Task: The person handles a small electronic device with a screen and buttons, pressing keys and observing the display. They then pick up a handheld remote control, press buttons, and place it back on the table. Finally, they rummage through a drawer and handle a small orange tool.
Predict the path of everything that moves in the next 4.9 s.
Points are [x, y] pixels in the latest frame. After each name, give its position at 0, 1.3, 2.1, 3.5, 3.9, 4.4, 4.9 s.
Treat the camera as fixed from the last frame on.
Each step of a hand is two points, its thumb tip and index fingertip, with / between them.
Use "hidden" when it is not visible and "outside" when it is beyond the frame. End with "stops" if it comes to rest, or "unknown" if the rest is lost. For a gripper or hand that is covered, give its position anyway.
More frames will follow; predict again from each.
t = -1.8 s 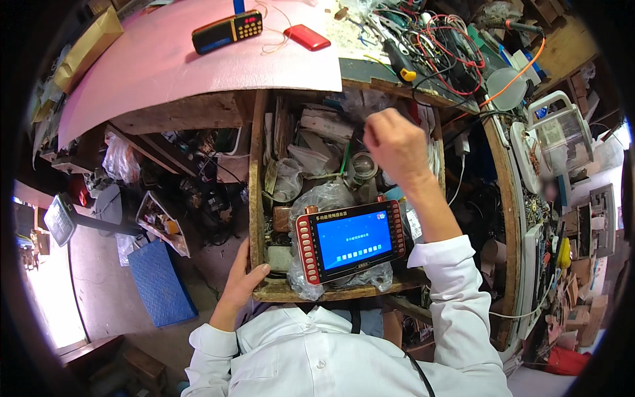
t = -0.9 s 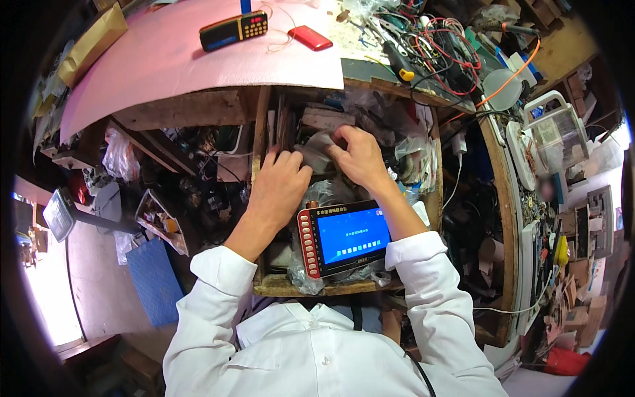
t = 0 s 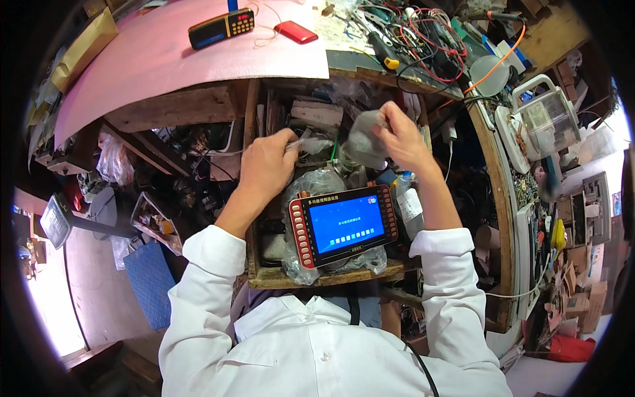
grey translucent plastic pouch: [365, 139] [390, 149] stops
small clear zip bag: [310, 145] [332, 175] hidden hidden hidden hidden hidden
left hand: [297, 146]/[291, 142] [322, 188]/[321, 179] [304, 205]/[304, 194] stops
right hand: [377, 127]/[384, 122] [361, 165]/[350, 159] [327, 142]/[327, 138] [308, 157]/[304, 140] [313, 146]/[308, 141] [334, 127]/[341, 120] [359, 178]/[362, 171]

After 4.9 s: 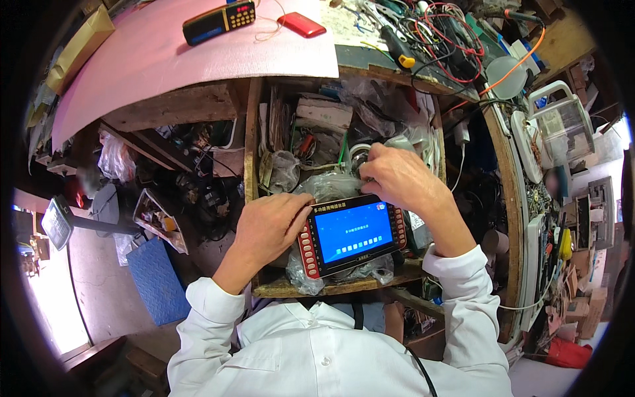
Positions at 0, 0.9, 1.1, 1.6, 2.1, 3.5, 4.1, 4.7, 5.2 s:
red and black portable video player: [352, 233] [353, 230] [354, 231] [350, 229] [358, 228] [346, 242] [346, 247] stops
small orange USB stick: [307, 145] [328, 133] [333, 137] [378, 130] [439, 159] [397, 215] [354, 233] [354, 241] [346, 241]
left hand: [308, 210]/[309, 198] [311, 209]/[311, 197] [310, 209]/[308, 198] [318, 217]/[308, 203] [321, 229]/[319, 203] [316, 266]/[318, 237] stops
right hand: [368, 182]/[372, 174] [327, 120]/[322, 120] [337, 130]/[328, 130] [367, 135]/[366, 129] [438, 154]/[429, 155] [409, 210]/[393, 212] [370, 236]/[364, 226] [363, 244]/[360, 235] [359, 247]/[355, 237]

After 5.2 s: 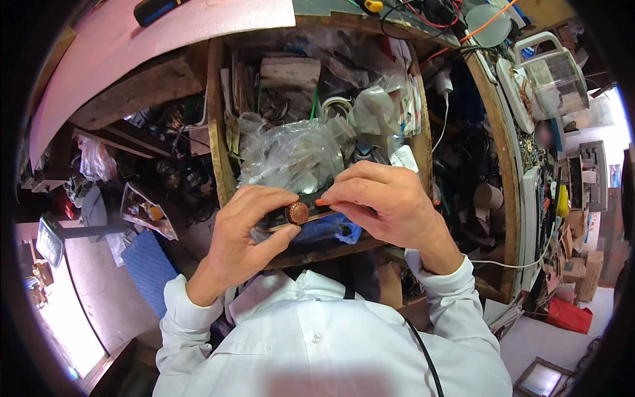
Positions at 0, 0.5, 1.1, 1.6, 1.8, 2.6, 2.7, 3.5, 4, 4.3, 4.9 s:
red and black portable video player: [322, 209] [315, 212] [314, 209] [320, 193] [313, 194] [313, 199] [309, 194] [327, 193] [323, 198] [340, 218] [335, 216]
small orange USB stick: [323, 201] [316, 202] [318, 199] [310, 160] [291, 149] [282, 161] [271, 159] [291, 205] [290, 207] [327, 217] [321, 208]
left hand: [292, 233]/[292, 201] [290, 232]/[292, 201] [289, 229]/[291, 197] [280, 188]/[280, 167] [265, 171]/[269, 161] [256, 184]/[263, 170] [247, 184]/[254, 170] [268, 242]/[262, 205] [274, 234]/[272, 200] [297, 239]/[297, 208] [296, 231]/[294, 202]
right hand: [338, 206]/[331, 196] [336, 207]/[329, 201] [331, 202]/[327, 193] [374, 177]/[364, 155] [373, 155]/[362, 141] [379, 158]/[366, 159] [380, 160]/[364, 160] [405, 164]/[368, 151] [399, 181]/[367, 169] [398, 159]/[380, 161] [331, 206]/[335, 198]

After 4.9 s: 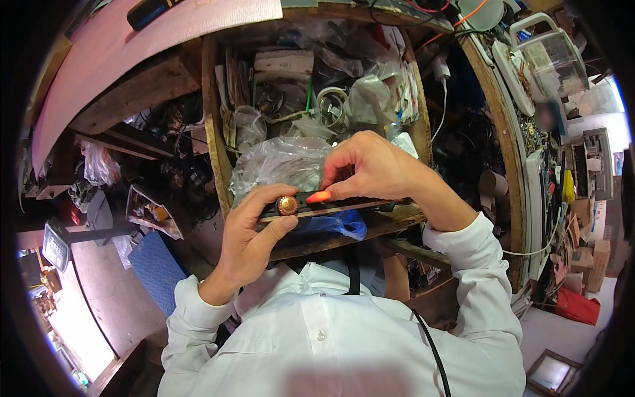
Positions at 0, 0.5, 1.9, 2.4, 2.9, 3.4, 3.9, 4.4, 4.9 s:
right hand: [329, 194]/[333, 187] [329, 190]/[338, 184] [330, 197]/[337, 187] [335, 195]/[331, 186] [338, 207]/[338, 194] [344, 200]/[344, 191] [356, 128]/[357, 123] outside outside

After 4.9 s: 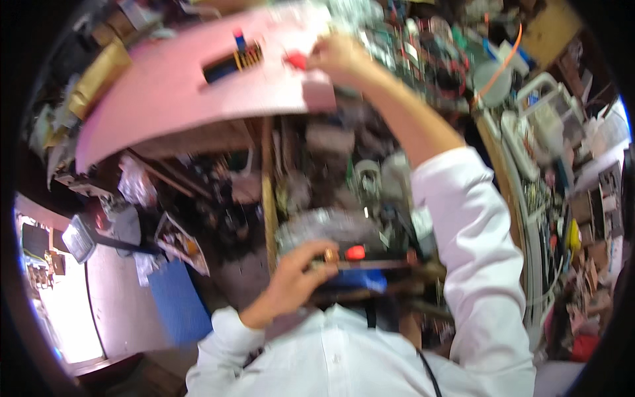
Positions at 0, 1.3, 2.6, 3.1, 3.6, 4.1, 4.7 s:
red and black portable video player: [365, 260] [355, 257] [363, 283] [356, 286] stops
small orange USB stick: [355, 252] [346, 239] [356, 306] stops
large clear plastic bag: [322, 228] [322, 228] [322, 228] [339, 227] [344, 239] [344, 240] [341, 234]
small packet of metal parts: hidden hidden [347, 147] [348, 178] [372, 157] [384, 166] hidden
left hand: [332, 271]/[333, 250] [328, 260]/[330, 248] [344, 287]/[343, 284] [316, 240]/[318, 236] [318, 248]/[321, 242] [324, 256]/[319, 247] [327, 245]/[314, 246]
right hand: [306, 66]/[314, 66] [359, 182]/[361, 178] [351, 147]/[350, 152] [359, 169]/[362, 170] [383, 154]/[389, 152] [386, 170]/[385, 160] [339, 177]/[331, 177]

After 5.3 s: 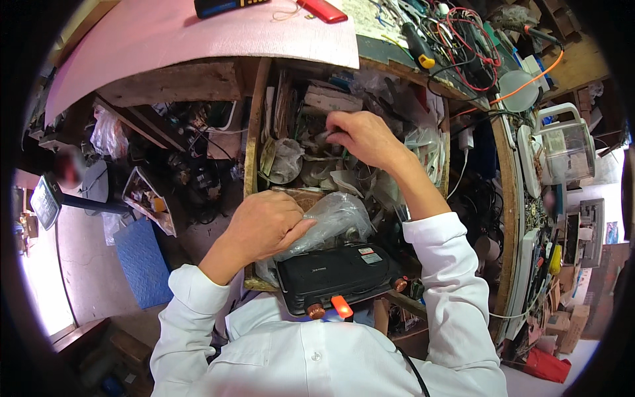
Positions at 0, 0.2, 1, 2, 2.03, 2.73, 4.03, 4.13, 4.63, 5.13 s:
small crumpled plastic bag: [327, 137] [334, 130] [387, 155] hidden hidden hidden hidden hidden hidden hidden
small thin plastic packet: hidden hidden [330, 139] [344, 129] [348, 130] hidden hidden hidden hidden hidden
right hand: [332, 138]/[334, 129] [341, 122]/[343, 117] [384, 149]/[378, 139] [354, 116]/[358, 123] [359, 113]/[363, 120] [336, 141]/[351, 140] [386, 161]/[396, 152] [384, 155]/[394, 148] [343, 134]/[343, 134] [342, 138]/[338, 126]

